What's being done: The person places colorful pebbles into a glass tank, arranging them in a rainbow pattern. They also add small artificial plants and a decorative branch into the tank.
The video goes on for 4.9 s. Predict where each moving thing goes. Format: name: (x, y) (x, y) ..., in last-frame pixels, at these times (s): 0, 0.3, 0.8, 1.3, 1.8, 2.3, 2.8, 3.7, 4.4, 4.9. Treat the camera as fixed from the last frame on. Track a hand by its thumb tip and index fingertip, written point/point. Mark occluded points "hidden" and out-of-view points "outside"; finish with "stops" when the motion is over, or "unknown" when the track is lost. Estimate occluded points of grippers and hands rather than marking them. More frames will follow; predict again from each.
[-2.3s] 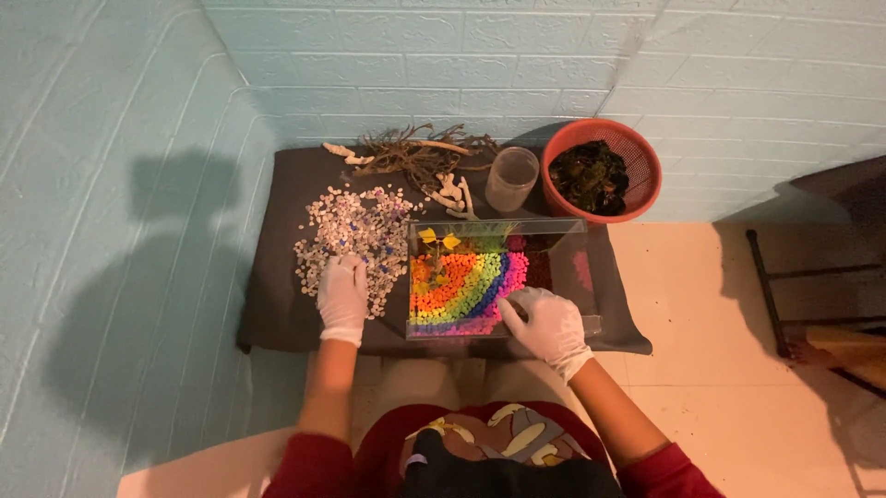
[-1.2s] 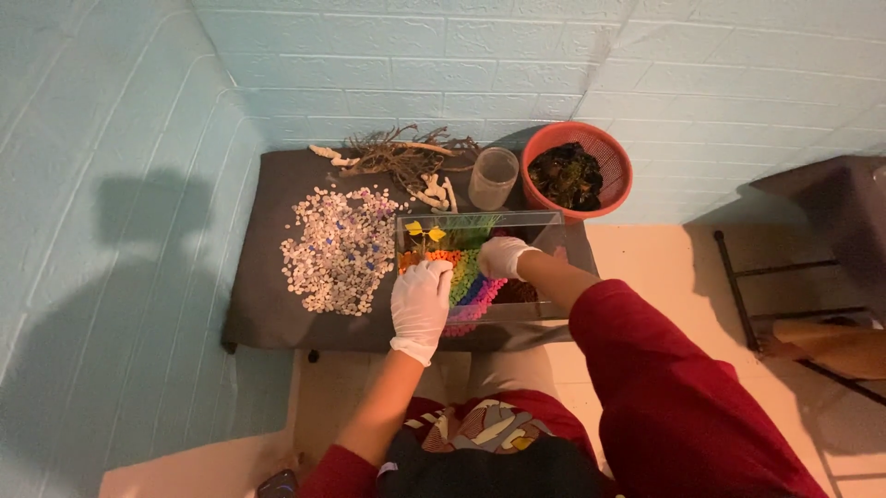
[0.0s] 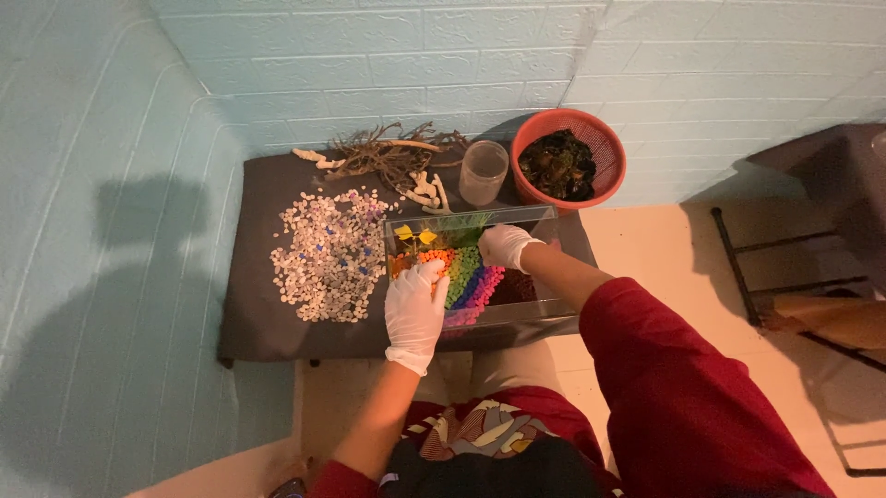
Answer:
left hand: (446, 278)/(441, 268) (446, 277)/(442, 266) (446, 277)/(442, 270) (366, 377)/(367, 368) (245, 427)/(248, 414) (329, 282)/(337, 274) (367, 218)/(370, 221) (371, 210)/(373, 209) (372, 214)/(379, 214) (357, 204)/(353, 201)
right hand: (484, 265)/(484, 260) (490, 269)/(494, 268) (486, 263)/(492, 261) (491, 285)/(501, 279) (495, 283)/(501, 284) (501, 278)/(507, 280) (503, 281)/(509, 278) (499, 278)/(503, 276) (496, 273)/(500, 271) (493, 268)/(500, 272)

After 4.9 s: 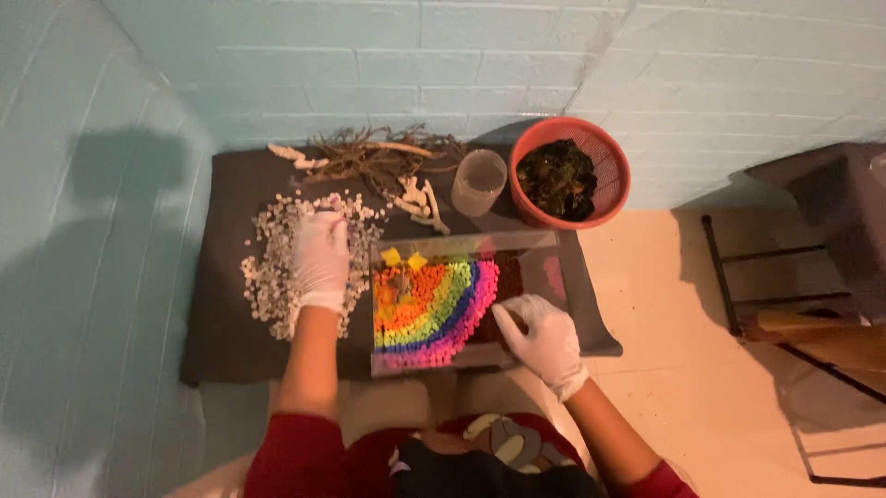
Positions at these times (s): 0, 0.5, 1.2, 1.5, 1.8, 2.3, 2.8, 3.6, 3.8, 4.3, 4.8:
small pink pebble: (336, 205) (451, 314) hidden hidden hidden hidden hidden hidden hidden hidden hidden
left hand: (344, 220)/(339, 217) (452, 318)/(449, 312) (421, 308)/(421, 300) (420, 306)/(421, 291) (421, 309)/(414, 302) (427, 311)/(420, 316) (402, 306)/(407, 303) stops
right hand: (493, 310)/(501, 314) (453, 328)/(449, 312) (441, 330)/(438, 327) (441, 336)/(442, 327) (442, 340)/(446, 322) (422, 316)/(417, 312) (420, 327)/(417, 323) (413, 334)/(411, 333) (411, 333)/(408, 332) (448, 296)/(445, 293) (468, 311)/(472, 314)

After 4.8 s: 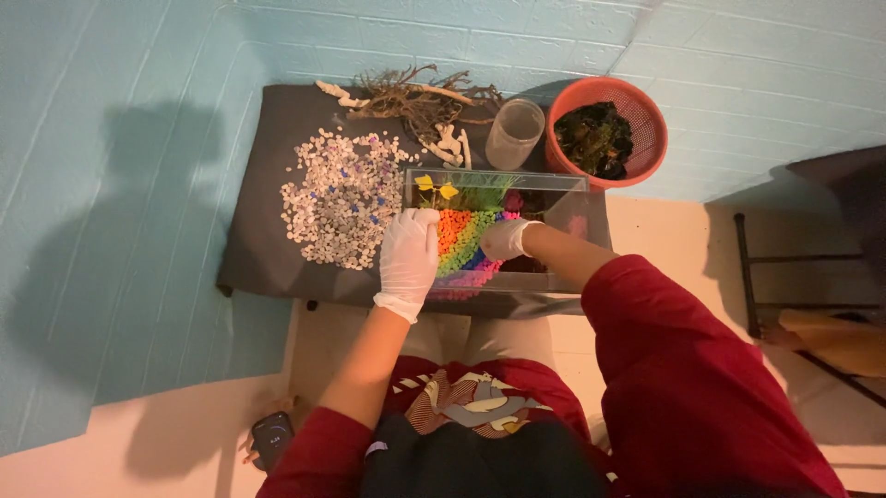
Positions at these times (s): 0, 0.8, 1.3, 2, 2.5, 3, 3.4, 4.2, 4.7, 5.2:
left hand: (428, 223)/(437, 225) (433, 226)/(440, 224) (430, 221)/(442, 224) (294, 306)/(306, 295) (332, 243)/(332, 238) (385, 206)/(374, 183) (382, 172)/(372, 170) (396, 211)/(395, 215) (402, 226)/(395, 229) (385, 211)/(385, 213)
right hand: (490, 255)/(492, 261) (506, 235)/(510, 238) (597, 245)/(581, 231) (522, 215)/(510, 217) (498, 241)/(488, 231) (491, 251)/(491, 249) (488, 250)/(490, 247) (487, 248)/(487, 247) (486, 249)/(489, 248) (529, 223)/(516, 229)

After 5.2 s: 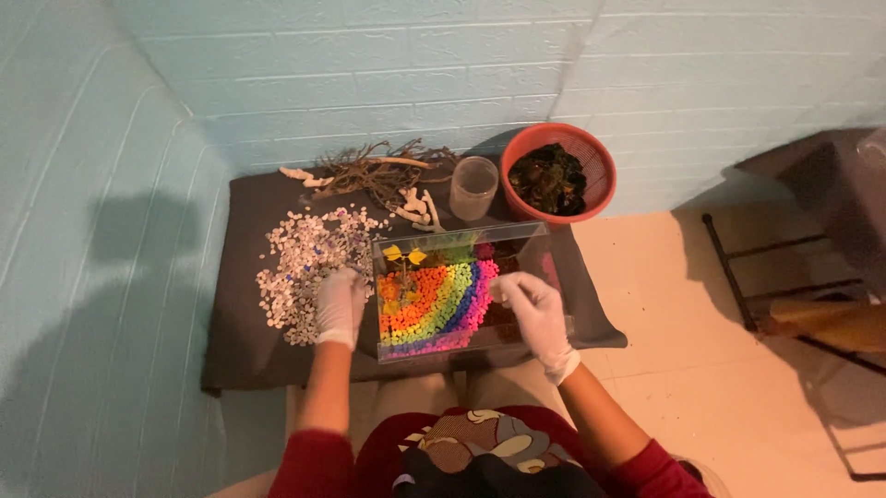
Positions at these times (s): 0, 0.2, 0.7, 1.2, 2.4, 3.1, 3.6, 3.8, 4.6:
small purple pebble: hidden hidden (456, 290) (438, 301) (447, 301) hidden hidden hidden hidden
left hand: (364, 283)/(364, 284) (330, 289)/(336, 287) (454, 289)/(452, 288) (439, 303)/(437, 292) (447, 306)/(439, 299) (443, 305)/(440, 292) stops
right hand: (500, 280)/(488, 287) (509, 275)/(499, 274) (460, 296)/(457, 284) (483, 281)/(487, 280) (452, 307)/(445, 290) (480, 281)/(485, 280) stops

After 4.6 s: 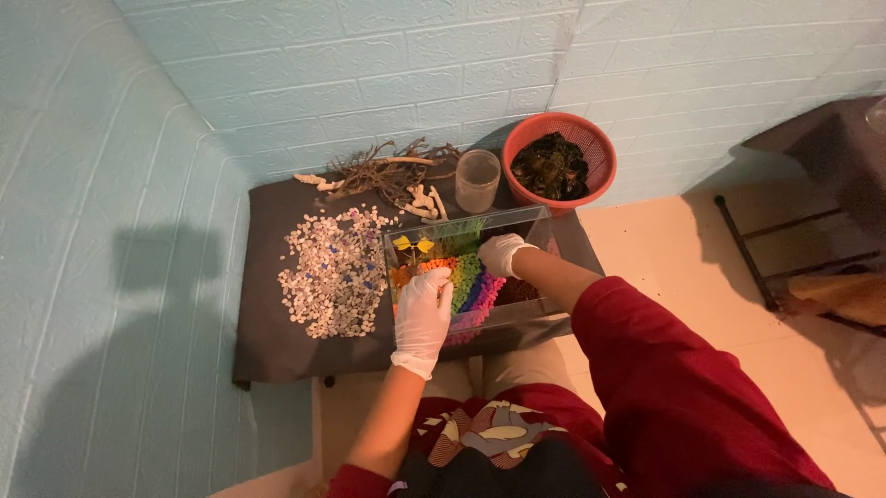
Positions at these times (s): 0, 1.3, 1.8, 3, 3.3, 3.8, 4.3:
left hand: (448, 282)/(445, 271) (449, 282)/(448, 276) (369, 251)/(375, 231) (385, 228)/(379, 204) (347, 264)/(318, 242) (358, 256)/(351, 258) (360, 247)/(363, 260)
right hand: (492, 266)/(496, 269) (472, 282)/(474, 277) (493, 282)/(497, 277) (489, 272)/(491, 273) (490, 272)/(489, 269) (489, 272)/(492, 269) (480, 271)/(487, 271)

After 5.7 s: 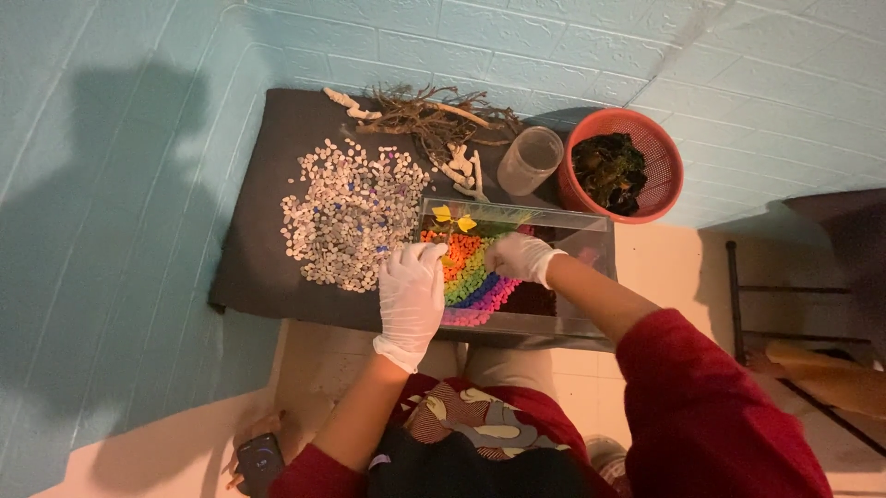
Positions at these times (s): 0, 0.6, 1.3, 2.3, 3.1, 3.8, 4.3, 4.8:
left hand: (438, 262)/(443, 252) (428, 261)/(446, 246) (391, 248)/(382, 242) (382, 246)/(376, 251) (489, 272)/(491, 267) (483, 272)/(483, 264) stops
right hand: (494, 272)/(489, 268) (500, 272)/(491, 274) (532, 289)/(532, 284) (533, 284)/(535, 280) (490, 274)/(488, 263) (497, 270)/(492, 267) (499, 265)/(494, 267) (502, 261)/(497, 262)

